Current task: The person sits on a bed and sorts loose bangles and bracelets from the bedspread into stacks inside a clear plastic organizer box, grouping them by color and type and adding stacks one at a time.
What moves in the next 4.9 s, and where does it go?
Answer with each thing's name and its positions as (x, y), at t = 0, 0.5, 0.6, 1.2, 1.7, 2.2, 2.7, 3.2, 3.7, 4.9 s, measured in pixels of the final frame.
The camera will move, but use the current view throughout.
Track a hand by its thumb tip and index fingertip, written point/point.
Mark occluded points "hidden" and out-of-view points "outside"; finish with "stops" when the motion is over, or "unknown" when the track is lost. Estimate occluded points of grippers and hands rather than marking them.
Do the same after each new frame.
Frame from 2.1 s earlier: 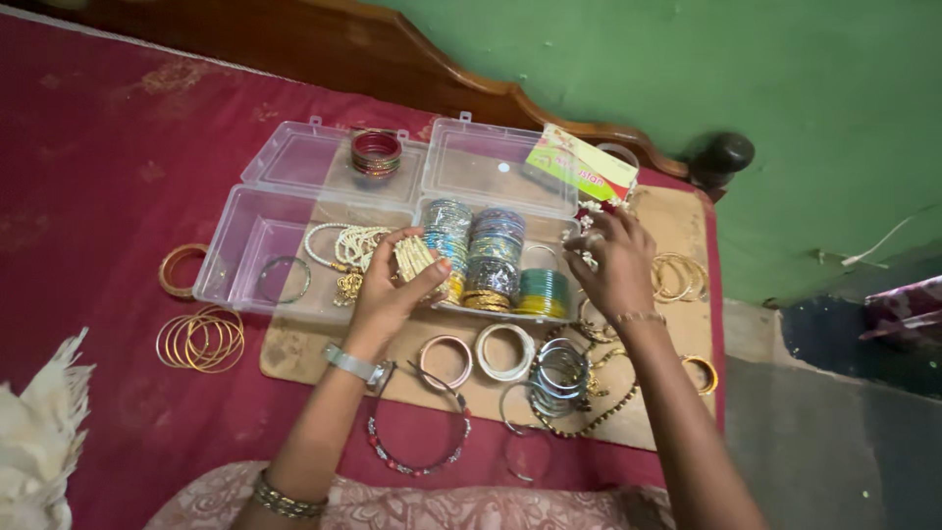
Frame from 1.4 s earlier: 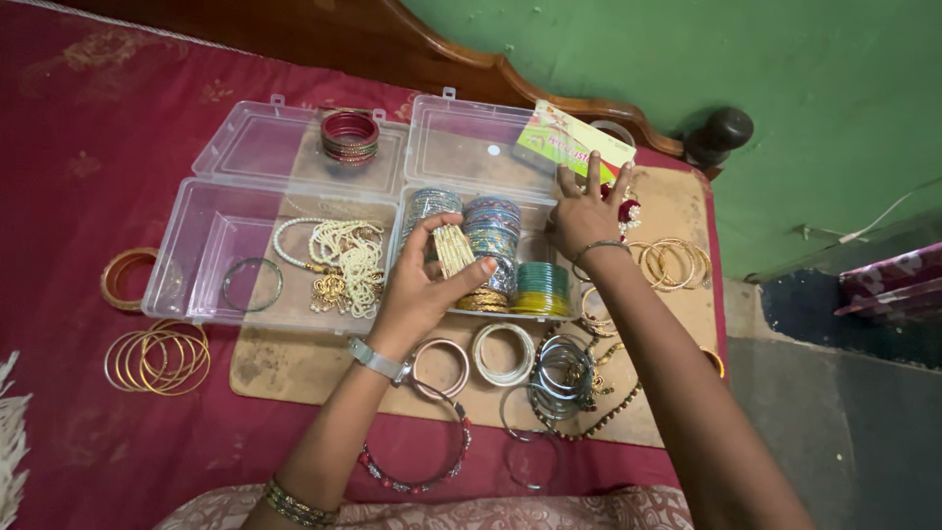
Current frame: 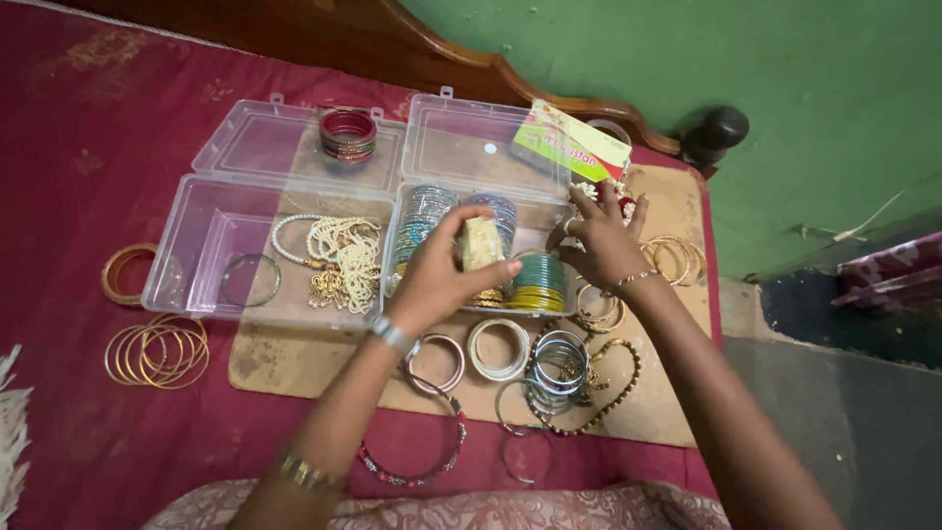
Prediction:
cream bangle stack: (480, 243) (569, 228) (565, 230) hidden hidden hidden hidden hidden hidden (548, 258)
left hand: (514, 268)/(492, 217) (564, 260)/(567, 219) (555, 264)/(562, 220) (554, 249)/(560, 225) (560, 254)/(552, 241) (558, 257)/(554, 251) (550, 252)/(553, 239) (558, 247)/(551, 226) (559, 248)/(545, 243) (523, 253)/(543, 248)
right hand: (556, 261)/(555, 249) (559, 267)/(563, 259) (559, 270)/(563, 265) (559, 271)/(556, 251) (559, 271)/(561, 255) (624, 258)/(630, 249) (672, 292)/(669, 286) (600, 334)/(596, 309) (567, 327)/(571, 288) (567, 328)/(569, 286)

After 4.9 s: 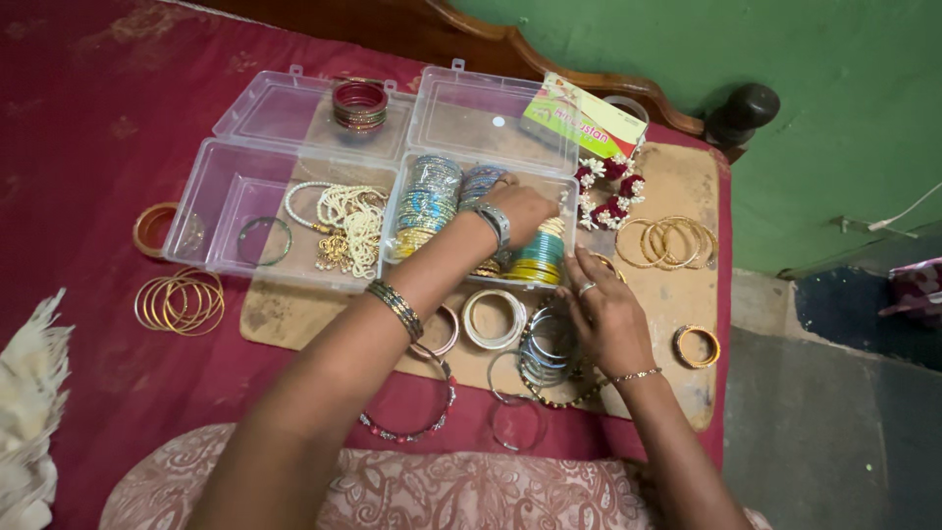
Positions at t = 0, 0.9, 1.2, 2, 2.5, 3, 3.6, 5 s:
cream bangle stack: (552, 228) (529, 220) stops
bronze bangle stack with white lining: (493, 318) (493, 318) (491, 305) (564, 254) (543, 191) (547, 194) (534, 195) (534, 195)
left hand: (529, 224)/(549, 219) (355, 256)/(375, 197) (365, 251)/(386, 198) (439, 251)/(457, 209) (458, 263)/(466, 218) (457, 261)/(464, 217) (460, 262)/(463, 213) (463, 270)/(434, 203)
right hand: (564, 294)/(568, 252) (494, 329)/(498, 325) (492, 326)/(498, 324) (566, 276)/(577, 273) (562, 221)/(570, 194) (553, 209)/(555, 158) (557, 173)/(562, 153) (501, 221)/(551, 171)

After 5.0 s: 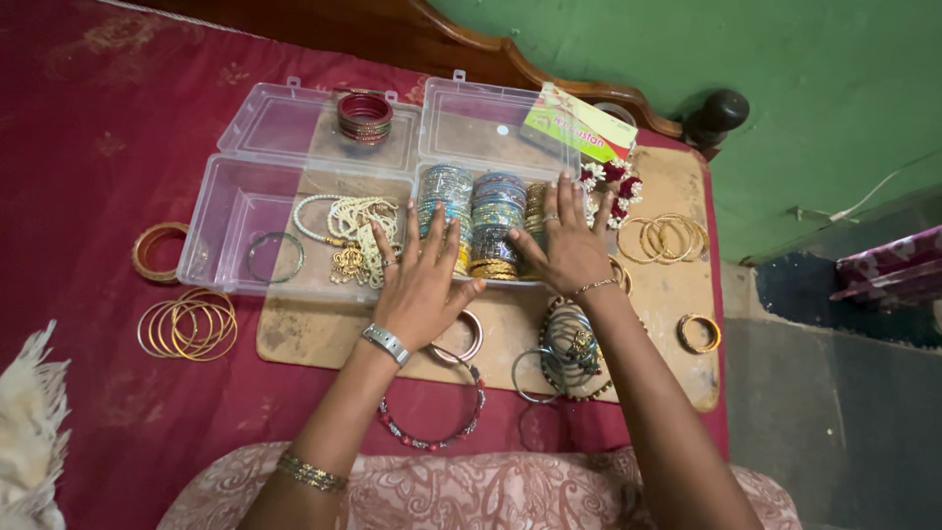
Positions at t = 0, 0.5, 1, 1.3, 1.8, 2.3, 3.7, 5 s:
blue and silver bangle bunch: (568, 346) (568, 346) (568, 346) (568, 346) (567, 350) (572, 348) (574, 352) (581, 289)
left hand: (484, 282)/(451, 218) (461, 280)/(426, 218) (413, 278)/(384, 217) (424, 287)/(401, 223) (438, 295)/(423, 230) (466, 316)/(463, 255) (463, 312)/(464, 252) (510, 308)/(494, 250)
right hand: (513, 232)/(557, 182) (531, 251)/(552, 200) (546, 311)/(544, 272) (566, 359)/(587, 302) (570, 365)/(577, 314) (573, 341)/(582, 301) (586, 343)/(567, 310) (600, 287)/(587, 258)

